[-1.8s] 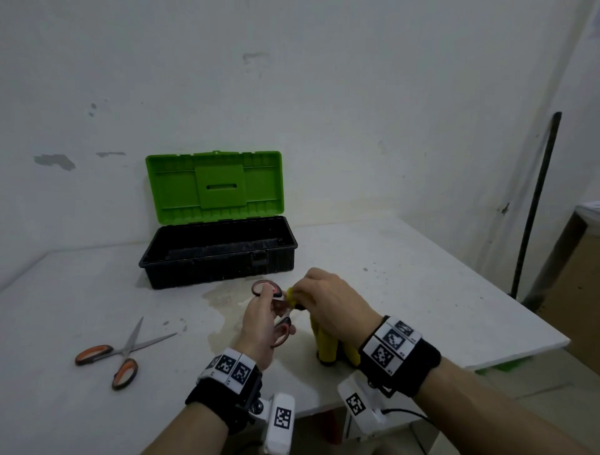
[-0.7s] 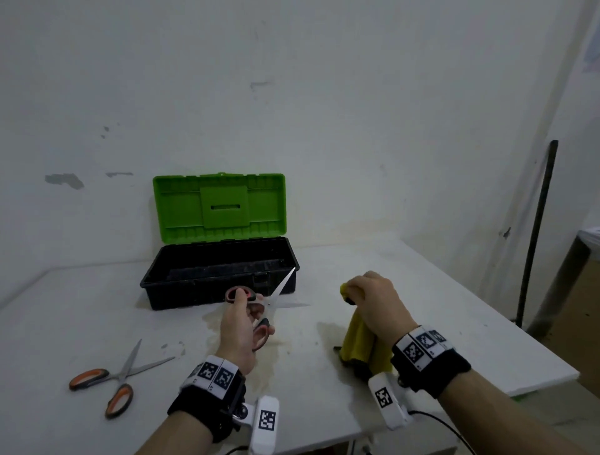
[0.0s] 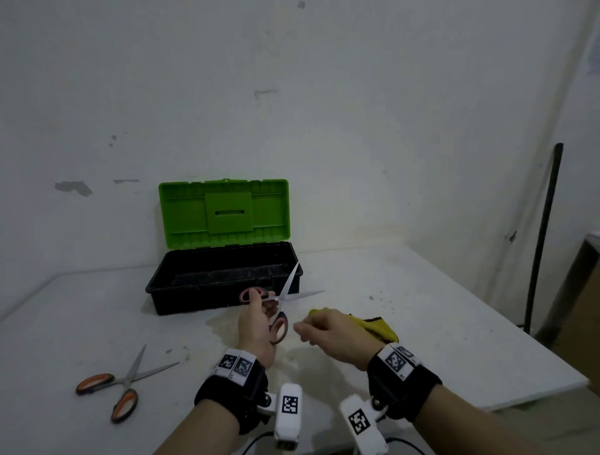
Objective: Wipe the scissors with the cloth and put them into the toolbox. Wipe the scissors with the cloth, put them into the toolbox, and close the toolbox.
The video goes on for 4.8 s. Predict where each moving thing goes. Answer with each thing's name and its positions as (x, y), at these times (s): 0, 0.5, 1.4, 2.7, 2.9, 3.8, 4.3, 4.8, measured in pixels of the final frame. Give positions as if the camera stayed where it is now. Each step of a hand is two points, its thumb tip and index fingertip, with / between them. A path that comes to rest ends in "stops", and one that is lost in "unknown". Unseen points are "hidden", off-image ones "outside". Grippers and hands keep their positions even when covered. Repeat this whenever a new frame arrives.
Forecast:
red and grey handled scissors: (279, 302) (297, 292) (277, 274) hidden hidden hidden hidden hidden
orange and grey handled scissors: (127, 381) (127, 381) (127, 381) (127, 381) (127, 381) (127, 381) (127, 381) (130, 367)
yellow cloth: (371, 327) (371, 327) (371, 327) (371, 327) (371, 327) (371, 327) (348, 337) (316, 321)
left hand: (253, 290)/(277, 295) (274, 301)/(283, 303) (270, 289)/(274, 291) (156, 278)/(166, 281) (158, 277)/(166, 281) (150, 321)/(147, 324) (126, 363)/(124, 352) (113, 363)/(107, 368)
right hand: (295, 322)/(305, 339) (311, 299)/(310, 313) (273, 290)/(290, 298) (208, 280)/(222, 279) (210, 285)/(218, 288) (254, 290)/(263, 295) (324, 328)/(334, 320) (318, 301)/(329, 305)

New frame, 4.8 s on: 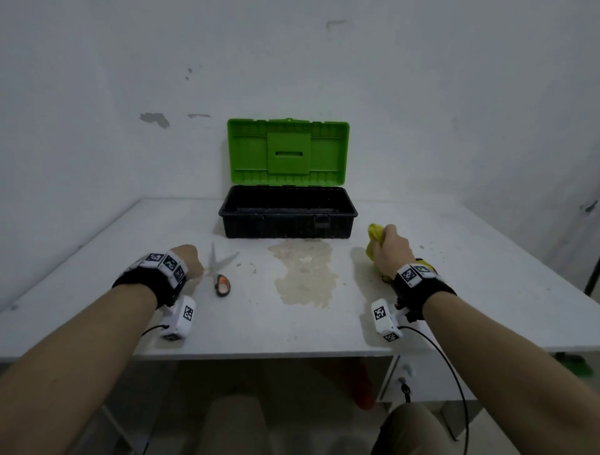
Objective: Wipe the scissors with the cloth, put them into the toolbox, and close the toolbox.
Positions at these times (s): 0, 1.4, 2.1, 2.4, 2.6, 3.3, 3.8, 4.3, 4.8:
orange and grey handled scissors: (213, 270) (330, 264) (331, 261) (331, 259) (332, 261) (332, 252) (333, 253) stops
yellow cloth: (378, 249) (356, 294) (358, 281) (359, 279) (359, 285) (357, 284) (360, 273) (368, 264) (363, 270)
left hand: (200, 265)/(194, 269) (325, 261)/(330, 267) (332, 259)/(332, 261) (335, 253)/(333, 256) (334, 257)/(333, 259) (333, 250)/(332, 255) stops
right hand: (375, 238)/(384, 243) (343, 251)/(343, 243) (349, 238)/(341, 236) (340, 248)/(335, 242) (347, 242)/(343, 238) (339, 244)/(334, 240) (351, 225)/(348, 223) (362, 221)/(358, 219) (349, 231)/(345, 230)

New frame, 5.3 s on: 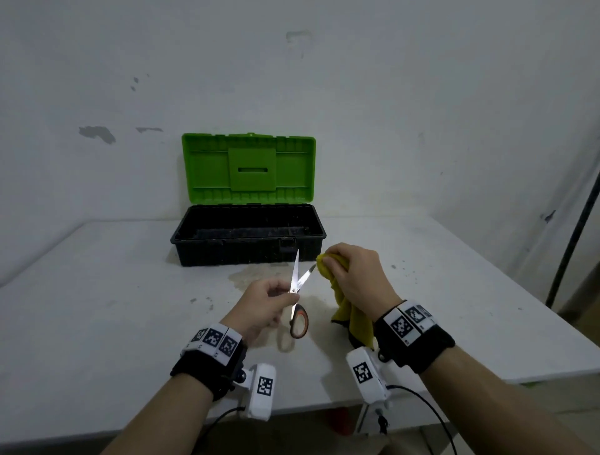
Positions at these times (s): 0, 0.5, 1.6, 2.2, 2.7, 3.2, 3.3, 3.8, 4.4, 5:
orange and grey handled scissors: (294, 295) (294, 292) (284, 280) (282, 276) (288, 280) (287, 278) (287, 277) (290, 278) (293, 280) (288, 282)
yellow cloth: (348, 305) (332, 320) (332, 293) (318, 312) (325, 309) (332, 300) (335, 293) (330, 293) (328, 307) (337, 295)
left hand: (294, 295)/(298, 291) (295, 285)/(286, 271) (281, 272)/(286, 284) (284, 267)/(294, 281) (288, 271)/(293, 283) (284, 269)/(295, 281) (283, 267)/(294, 280) (288, 268)/(299, 282) (290, 271)/(298, 282) (284, 273)/(293, 285)
right hand: (326, 254)/(325, 256) (316, 268)/(314, 267) (326, 249)/(319, 247) (297, 267)/(295, 266) (315, 253)/(311, 255) (327, 247)/(324, 251) (326, 243)/(320, 245) (312, 255)/(307, 257) (320, 250)/(315, 253) (324, 243)/(321, 245)

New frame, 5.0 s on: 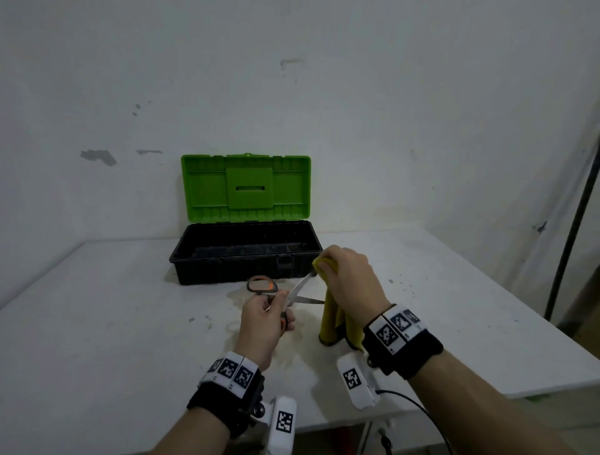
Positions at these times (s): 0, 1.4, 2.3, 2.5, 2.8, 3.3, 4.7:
yellow cloth: (335, 311) (320, 342) (318, 347) (325, 342) (334, 354) (322, 347) (340, 365)
left hand: (282, 290)/(291, 301) (273, 279)/(289, 286) (272, 279)/(289, 281) (270, 280)/(285, 282) (271, 282)/(289, 289) (271, 280)/(285, 280) (269, 281)/(283, 281)
right hand: (321, 259)/(318, 262) (287, 297)/(281, 294) (295, 297)/(289, 297) (294, 296)/(286, 298) (305, 306)/(288, 309) (295, 304)/(289, 303) (287, 309)/(279, 309)

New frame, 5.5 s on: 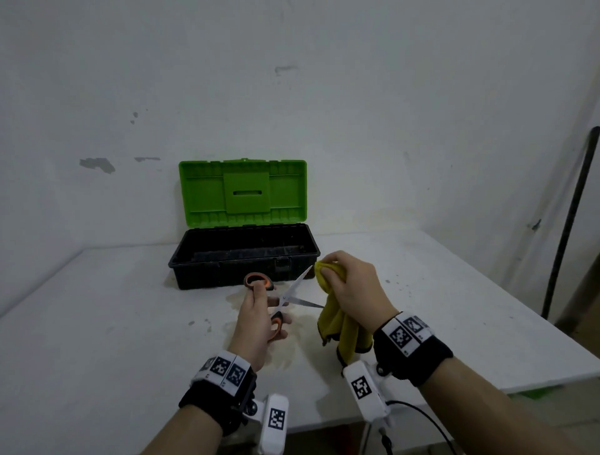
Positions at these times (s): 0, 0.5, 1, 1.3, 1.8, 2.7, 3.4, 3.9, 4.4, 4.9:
orange and grey handled scissors: (280, 299) (273, 281) (287, 295) (293, 295) (300, 300) (301, 299) (298, 302) stops
yellow cloth: (338, 317) (347, 325) (346, 321) (330, 330) (342, 313) (332, 335) (339, 319) (335, 338) (333, 331) (334, 326)
left hand: (258, 279)/(274, 285) (264, 275)/(276, 285) (284, 292)/(279, 283) (292, 291)/(293, 293) (298, 295)/(299, 297) (298, 295)/(298, 295) (296, 299)/(297, 299) stops
right hand: (325, 266)/(321, 263) (334, 273)/(334, 273) (331, 276)/(328, 268) (305, 286)/(299, 281) (317, 269)/(313, 267) (310, 293)/(304, 288) (319, 273)/(315, 270) (307, 290)/(304, 289) (315, 282)/(311, 281) (324, 271)/(320, 270)

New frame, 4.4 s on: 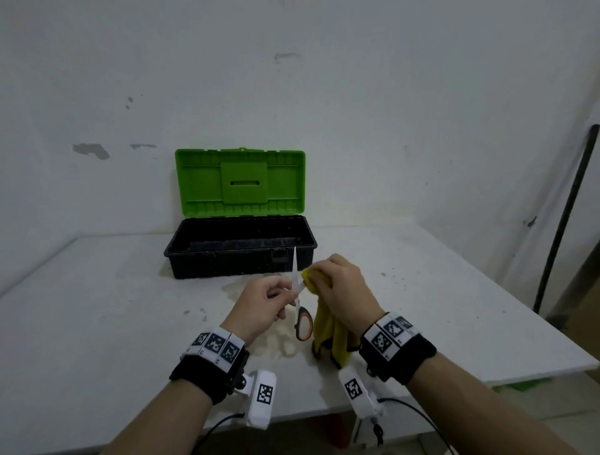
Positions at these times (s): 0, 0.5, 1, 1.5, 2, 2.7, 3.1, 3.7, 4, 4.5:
orange and grey handled scissors: (296, 295) (296, 296) (294, 299) (293, 297) (289, 290) (280, 282) (281, 285) (279, 282) stops
yellow cloth: (328, 322) (330, 317) (337, 311) (338, 317) (328, 327) (319, 323) (330, 305) (325, 315) (325, 309) (322, 322)
left hand: (294, 290)/(296, 290) (292, 291)/(297, 292) (290, 296)/(294, 297) (289, 297)/(286, 283) (289, 283)/(286, 280) (276, 267)/(285, 275) (280, 274)/(282, 277) (278, 269)/(283, 274) stops
right hand: (311, 273)/(308, 272) (321, 263)/(317, 261) (328, 260)/(325, 259) (323, 263)/(321, 260) (307, 276)/(304, 272) (300, 276)/(294, 268) (323, 252)/(315, 248) (296, 274)/(291, 272) (310, 255)/(304, 254) (296, 269)/(291, 267)

